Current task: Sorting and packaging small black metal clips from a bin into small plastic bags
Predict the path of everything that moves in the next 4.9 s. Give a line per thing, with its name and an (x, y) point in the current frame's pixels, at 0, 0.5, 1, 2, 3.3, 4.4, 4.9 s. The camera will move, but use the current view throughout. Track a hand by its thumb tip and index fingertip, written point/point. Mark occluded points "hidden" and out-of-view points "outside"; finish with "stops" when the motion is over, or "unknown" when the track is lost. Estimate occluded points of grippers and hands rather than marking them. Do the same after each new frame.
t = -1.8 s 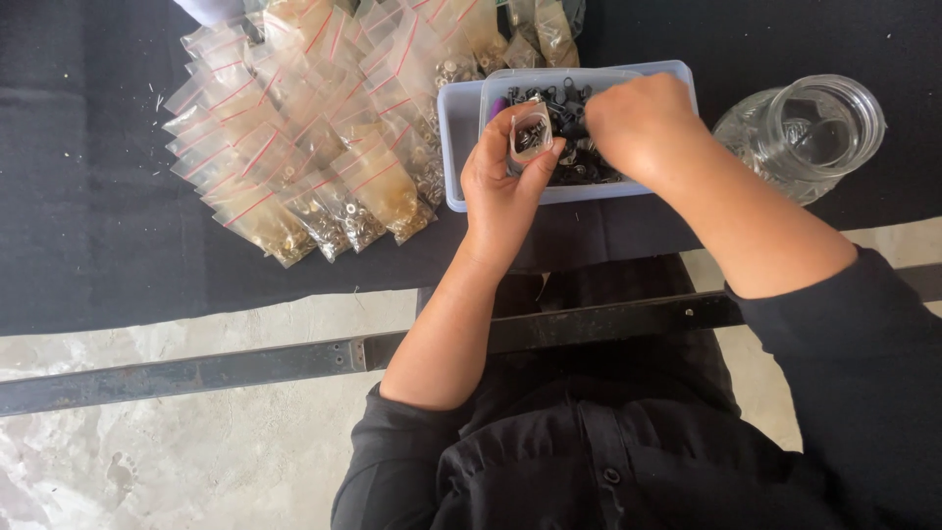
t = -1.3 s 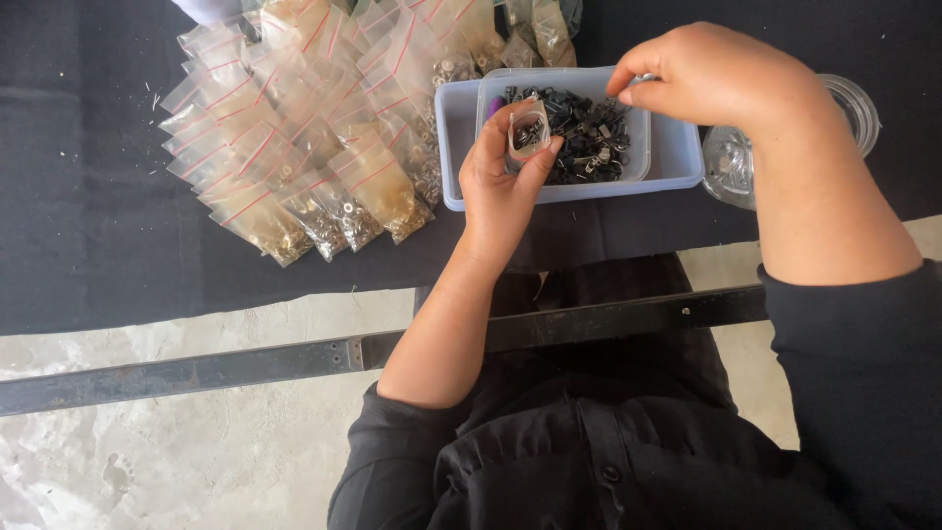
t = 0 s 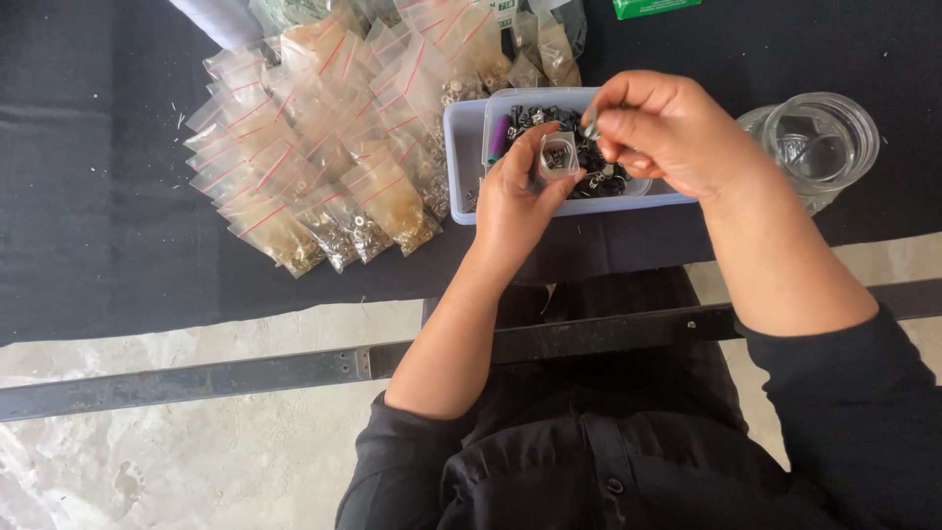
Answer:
small clear zip bag of silver metal clips: (556, 155) (558, 155) (557, 154) (550, 153) (567, 154) (577, 167) (581, 169)
few small silver metal clips: (592, 127) (618, 117) (583, 97) hidden hidden hidden hidden
left hand: (577, 177)/(555, 127) (580, 176)/(556, 125) (576, 177)/(554, 125) (584, 175)/(541, 125) (590, 189)/(557, 131) (595, 199)/(575, 147) (601, 197)/(583, 149)
right hand: (599, 123)/(590, 125) (618, 89)/(607, 59) (586, 97)/(597, 50) (555, 157)/(536, 104) (586, 169)/(588, 133) (595, 176)/(597, 164) (598, 173)/(597, 155)

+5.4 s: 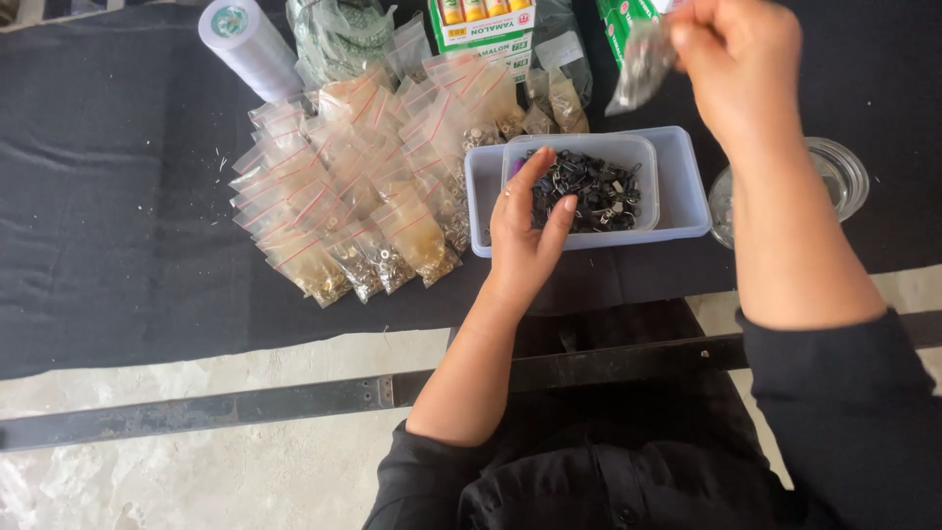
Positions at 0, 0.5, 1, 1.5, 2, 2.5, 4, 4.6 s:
small clear zip bag of silver metal clips: (642, 66) (611, 90) (604, 99) stops
small cloudy zip bag of metal clips with red seal: hidden hidden hidden hidden (550, 75) (578, 170) (528, 188) (528, 185)
left hand: (570, 201)/(543, 153) (567, 202)/(545, 157) (567, 200)/(547, 154) (554, 196)/(535, 153) (549, 193)/(530, 153) (588, 214)/(533, 139) (549, 193)/(529, 159) (547, 191)/(526, 159)
right hand: (691, 37)/(668, 40) (643, 65)/(630, 62) (630, 85)/(630, 99) (542, 68)/(544, 58) (562, 51)/(562, 58) (592, 167)/(589, 174) (626, 172)/(617, 174) (631, 160)/(618, 148)

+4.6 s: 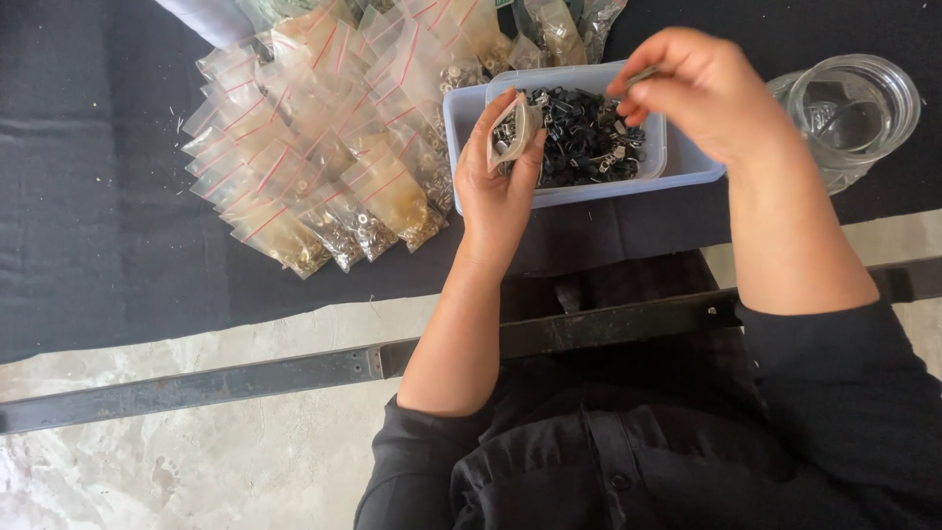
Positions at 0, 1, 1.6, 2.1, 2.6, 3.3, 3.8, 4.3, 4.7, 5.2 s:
handful of small silver metal clips: (636, 79) (638, 80) hidden hidden hidden (598, 107) (651, 86) hidden hidden hidden
left hand: (536, 136)/(511, 98) (532, 135)/(506, 98) (529, 135)/(508, 99) (534, 138)/(509, 98) (531, 137)/(507, 99) (535, 139)/(511, 99) (535, 136)/(511, 97) (535, 141)/(510, 101) (538, 144)/(513, 111) (535, 150)/(511, 119)
right hand: (636, 91)/(620, 77) (636, 70)/(632, 65) (643, 148)/(579, 160) (646, 112)/(627, 123) (639, 107)/(599, 119) (619, 102)/(616, 105) (638, 56)/(645, 63) (615, 149)/(597, 148) (644, 183)/(623, 187) (742, 399)/(726, 428)

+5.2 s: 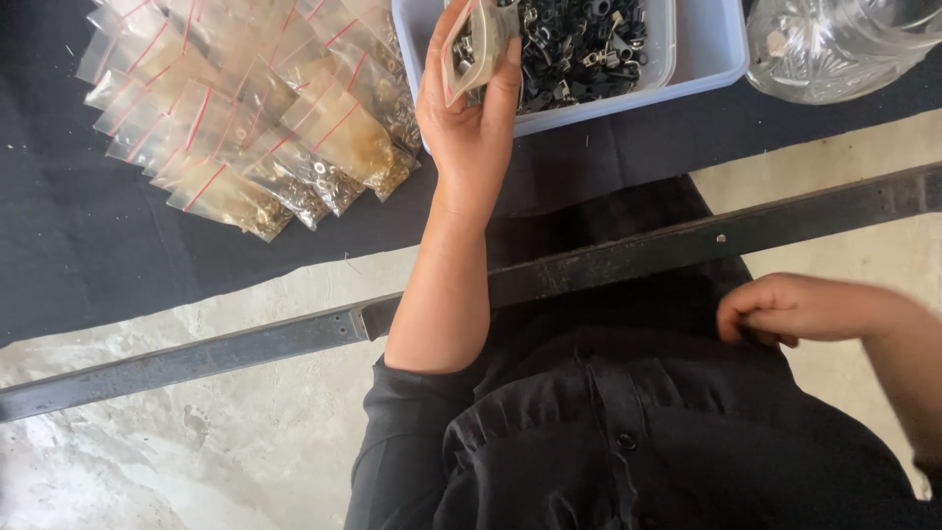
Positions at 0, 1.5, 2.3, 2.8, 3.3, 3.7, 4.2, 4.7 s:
small cloudy zip bag of metal clips with red seal: (478, 47) (489, 47) (485, 53) (485, 69) (491, 77) stops
handful of small silver metal clips: hidden hidden hidden hidden hidden hidden (582, 52) (599, 9)
left hand: (508, 52)/(474, 9) (519, 49)/outside (510, 54)/(481, 7) (505, 71)/(474, 32) (513, 72)/(485, 37) (514, 78)/(481, 30) stops
right hand: (749, 319)/(731, 348) (564, 185)/(567, 192) (536, 151)/(542, 130) (552, 241)/(572, 240) (681, 292)/(659, 298) (745, 36)/(702, 39) (596, 47)/(584, 47) (612, 1)/outside

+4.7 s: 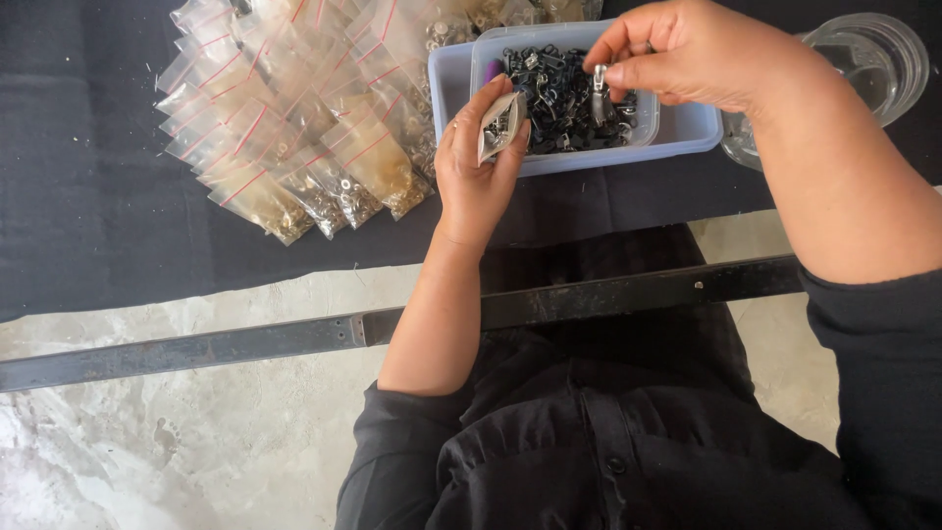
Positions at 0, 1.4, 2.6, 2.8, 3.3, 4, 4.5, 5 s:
small cloudy zip bag of metal clips with red seal: (500, 127) (504, 130) (509, 125) (519, 91) (519, 64) (488, 80) stops
handful of small silver metal clips: (599, 81) hidden (610, 86) (619, 59) (662, 29) hidden hidden hidden
left hand: (522, 124)/(500, 84) (524, 128)/(502, 89) (529, 126)/(508, 89) (540, 113)/(520, 65) (516, 73)/(519, 24) (493, 91)/(508, 70) (485, 96)/(501, 67) (488, 97)/(499, 63)
right hand: (609, 75)/(590, 72) (613, 77)/(603, 83) (619, 77)/(613, 83) (630, 54)/(607, 48) outside/(653, 8) (588, 107)/(560, 122) (617, 76)/(591, 107) (650, 78)/(634, 102)

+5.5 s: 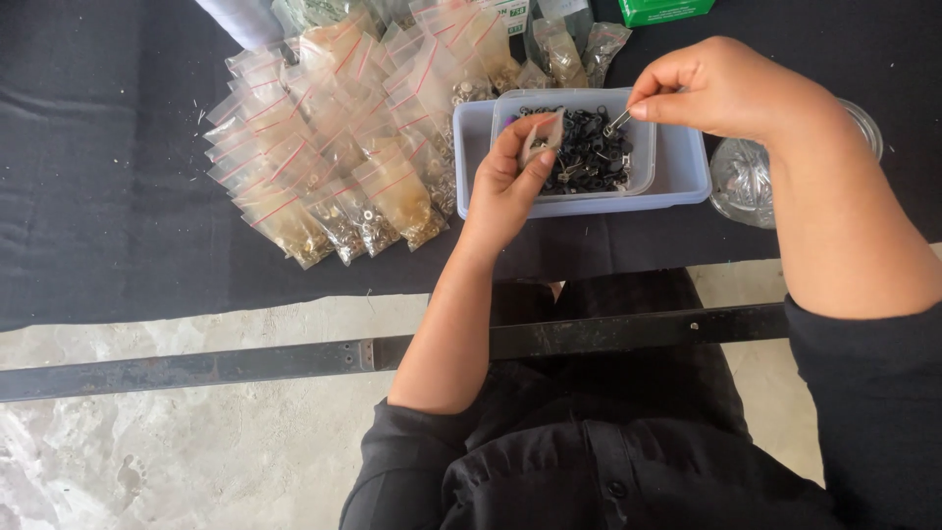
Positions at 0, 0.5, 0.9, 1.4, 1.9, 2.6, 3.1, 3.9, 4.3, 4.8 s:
small cloudy zip bag of metal clips with red seal: (542, 140) (559, 162) (557, 159) (541, 144) (545, 147) (548, 157) (545, 154) (564, 152) (558, 155) (569, 156)
handful of small silver metal clips: (618, 122) (573, 142) (596, 129) (620, 116) (613, 114) hidden hidden hidden hidden hidden
left hand: (547, 152)/(548, 119) (572, 174)/(567, 140) (568, 172)/(566, 138) (551, 154)/(552, 125) (554, 157)/(559, 133) (559, 163)/(560, 127) (554, 162)/(557, 129) (571, 177)/(569, 124) (570, 179)/(564, 123) (572, 181)/(573, 133)
right hand: (637, 111)/(632, 116) (595, 134)/(591, 139) (578, 131)/(569, 127) (620, 116)/(601, 99) (617, 111)/(592, 94) (551, 139)/(548, 133) (576, 158)/(545, 143) (597, 139)/(601, 158) (587, 132)/(566, 127) (600, 139)/(591, 128)

